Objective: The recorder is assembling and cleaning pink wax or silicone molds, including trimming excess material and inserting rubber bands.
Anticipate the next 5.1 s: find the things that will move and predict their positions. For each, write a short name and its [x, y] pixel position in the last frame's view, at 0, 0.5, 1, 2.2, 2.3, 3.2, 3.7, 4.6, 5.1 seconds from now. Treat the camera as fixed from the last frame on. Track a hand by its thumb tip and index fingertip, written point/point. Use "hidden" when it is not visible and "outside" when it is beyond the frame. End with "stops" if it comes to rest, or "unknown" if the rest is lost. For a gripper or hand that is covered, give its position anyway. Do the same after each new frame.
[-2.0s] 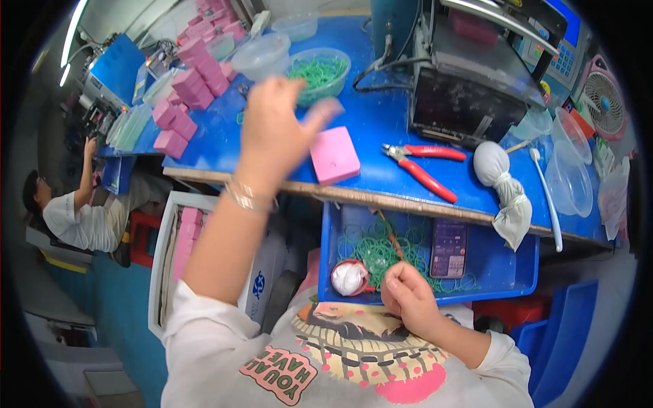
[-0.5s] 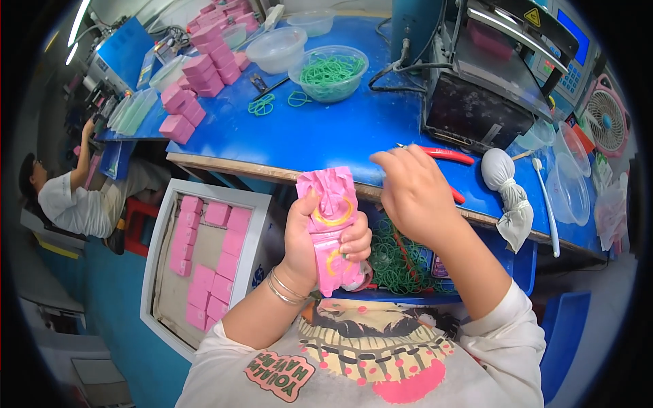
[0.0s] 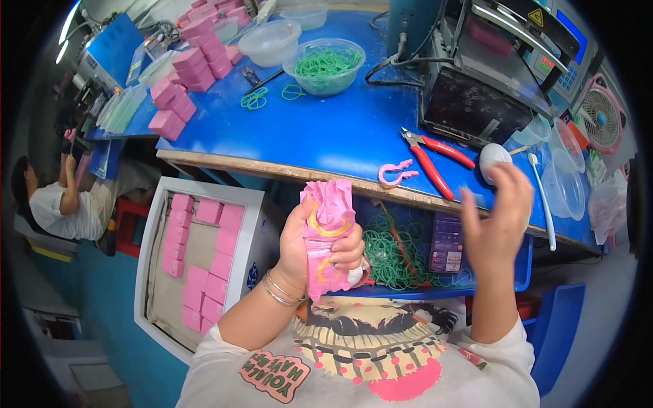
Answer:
pink silicone mold: [329, 237] [328, 237] [323, 201] [347, 243] [345, 239] [334, 245] [337, 245] [336, 248] [343, 248]
white cloth powder pouch: [495, 160] [555, 229] [364, 245] [498, 181] stops
left hand: [304, 190]/[332, 244] [307, 194]/[352, 225] [310, 185]/[351, 192] [321, 206]/[360, 236] [320, 206]/[362, 228] [310, 206]/[342, 245] [308, 205]/[342, 248] [312, 201]/[341, 249] [336, 203]/[354, 239]
right hand: [470, 192]/[491, 168] [528, 247]/[526, 223] [368, 269]/[371, 254] [379, 283]/[371, 263] [373, 278]/[370, 260] [363, 279]/[360, 262] [363, 277]/[363, 257] [368, 280]/[371, 269] [380, 278]/[384, 265]

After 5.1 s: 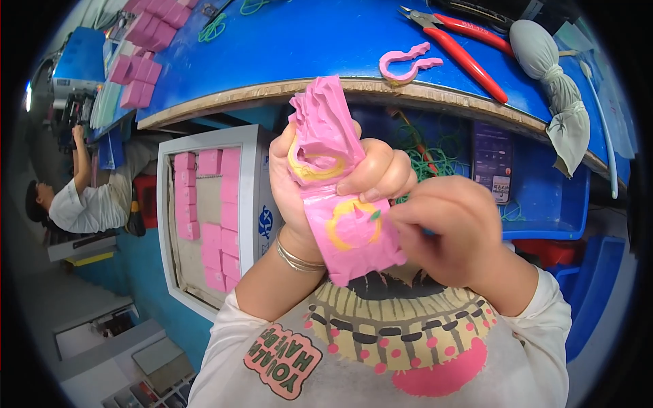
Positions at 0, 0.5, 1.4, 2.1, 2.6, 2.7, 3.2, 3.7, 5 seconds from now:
pink silicone mold: [335, 184] [331, 183] [348, 203] [369, 196] [346, 182] [347, 185] [353, 188] [390, 221] [417, 248]
pink ring-shaped mold insert: [407, 64] [407, 64] [377, 131] [395, 189] [383, 186] [377, 185] [372, 183] [381, 182] hidden
left hand: [316, 119]/[348, 170] [282, 119]/[331, 177] [317, 145]/[384, 161] [340, 152]/[398, 159] [307, 162]/[357, 153] [310, 165]/[360, 153] [322, 167]/[368, 153] [338, 187]/[404, 179] [413, 240]/[413, 212]
right hand: [397, 222]/[400, 204] [385, 241]/[390, 225] [393, 180]/[397, 170] [413, 192]/[408, 165] [385, 208]/[392, 197] [379, 200]/[383, 197] [371, 198]/[384, 205] [385, 203]/[409, 178] [410, 220]/[430, 205]

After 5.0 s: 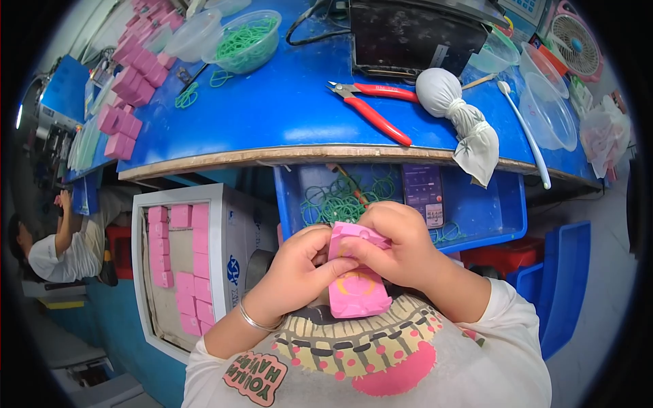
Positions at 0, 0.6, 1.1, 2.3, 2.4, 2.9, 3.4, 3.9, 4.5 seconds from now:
pink silicone mold: [357, 270] [356, 270] [358, 265] [346, 232] [345, 228] [349, 233] [234, 203] [259, 200] [259, 113]
pink silicone mold: hidden hidden hidden hidden hidden outside outside [449, 22] [289, 115]
clear plastic plate: hidden hidden hidden hidden hidden [419, 0] [419, 0] [441, 73] [319, 214]
left hand: [354, 266]/[352, 244] [363, 271]/[361, 251] [357, 262]/[353, 252] [331, 232]/[346, 199] [344, 237]/[347, 202] [343, 254]/[345, 207] [268, 243]/[257, 167] [309, 244]/[241, 150] [279, 140]/[244, 82]
right hand: [345, 248]/[362, 236] [357, 215]/[356, 226] [356, 229]/[366, 221] [358, 234]/[365, 214] [356, 233]/[368, 214] [357, 242]/[359, 221] [474, 22]/[436, 30] [507, 132]/[454, 111] [374, 257]/[335, 216]

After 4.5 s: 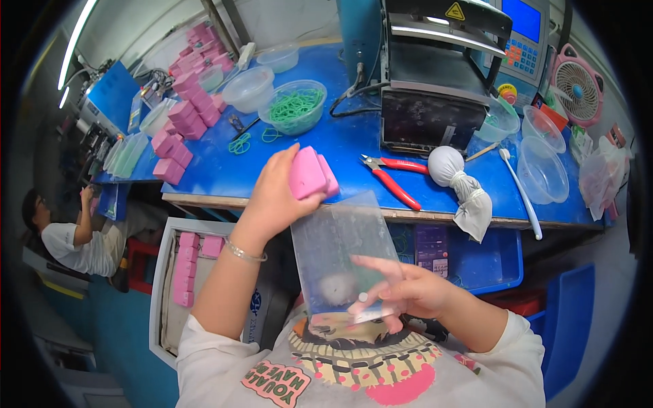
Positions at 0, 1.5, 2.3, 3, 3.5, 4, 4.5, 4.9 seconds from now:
pink silicone mold: [305, 172] [456, 87] hidden hidden hidden hidden hidden hidden
pink silicone mold: [329, 177] [330, 196] [361, 267] [210, 260] stops
pink silicone mold: [206, 305] [206, 305] [206, 305] [202, 292] [200, 283] [368, 278] [360, 282] [321, 270]
clear plastic plate: [345, 257] [461, 142] [437, 79] stops
left hand: [318, 197]/[295, 145] [333, 215]/[321, 189] [353, 283]/[356, 276] [223, 265]/[208, 264] [213, 291]/[200, 281] [371, 310]/[371, 258] [372, 307]/[365, 259] [269, 253]/[319, 223]
right hand: [385, 293]/[356, 262] [522, 182]/[470, 143] [503, 96]/[486, 97] [506, 99]/[490, 96] [396, 242]/[395, 241] [350, 282]/[364, 259] [365, 264]/[351, 276] [354, 281]/[354, 278]

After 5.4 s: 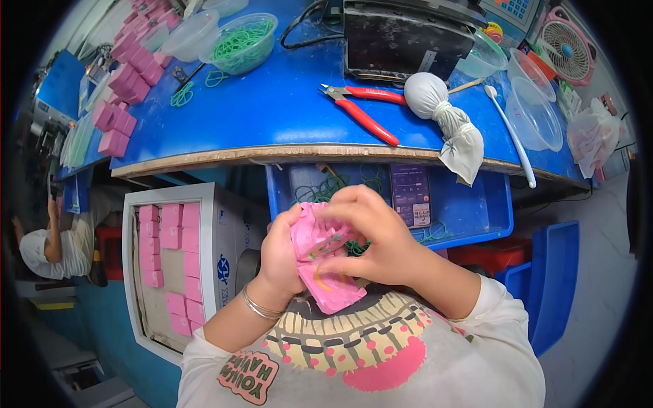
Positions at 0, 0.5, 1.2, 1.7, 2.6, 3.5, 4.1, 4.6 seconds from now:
pink silicone mold: [322, 257] [331, 245] [330, 226] [279, 107] stops
green wax ring with pink insert: [329, 243] [342, 238] [348, 222] [385, 139] [333, 206] [325, 204] [313, 208] [277, 209]
left hand: [294, 203]/[334, 206] [297, 202]/[309, 191] [302, 214]/[306, 217] [250, 118]/[235, 97] [325, 217]/[318, 200] [326, 224]/[327, 178] [308, 214]/[319, 180] [254, 190]/[286, 179]
right hand: [324, 268]/[328, 222] [328, 253]/[336, 235] [341, 223]/[347, 215] [395, 140]/[389, 131] [332, 211]/[338, 205] [341, 197]/[326, 207] [331, 205]/[316, 216] [307, 252]/[319, 252]

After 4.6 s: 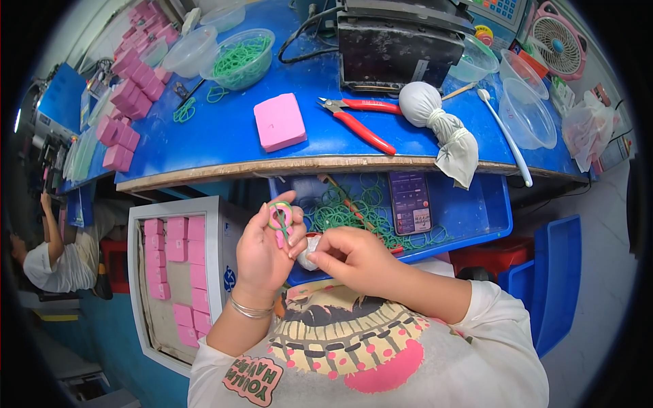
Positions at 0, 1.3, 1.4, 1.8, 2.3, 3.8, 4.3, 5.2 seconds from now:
red-handled cutters: [356, 116] [399, 105] [423, 114] [363, 208] [340, 232] [331, 239] [342, 127] [355, 109]
green wax ring with pink insert: [281, 220] [309, 239] [305, 240] [295, 238] [295, 236] [296, 243] [317, 230] [333, 232]
left hand: [258, 203]/[288, 191] [289, 215]/[327, 214] [288, 213]/[317, 224] [294, 212]/[303, 230] [287, 211]/[306, 225] [299, 219]/[305, 231] [313, 224]/[322, 213] [315, 232]/[322, 229]
right hand: [311, 261]/[323, 260] [424, 139]/[409, 161] [439, 156]/[415, 155] [382, 215]/[346, 211] [348, 253]/[370, 235] [350, 257]/[365, 241] [347, 144]/[366, 137] [350, 223]/[333, 220]

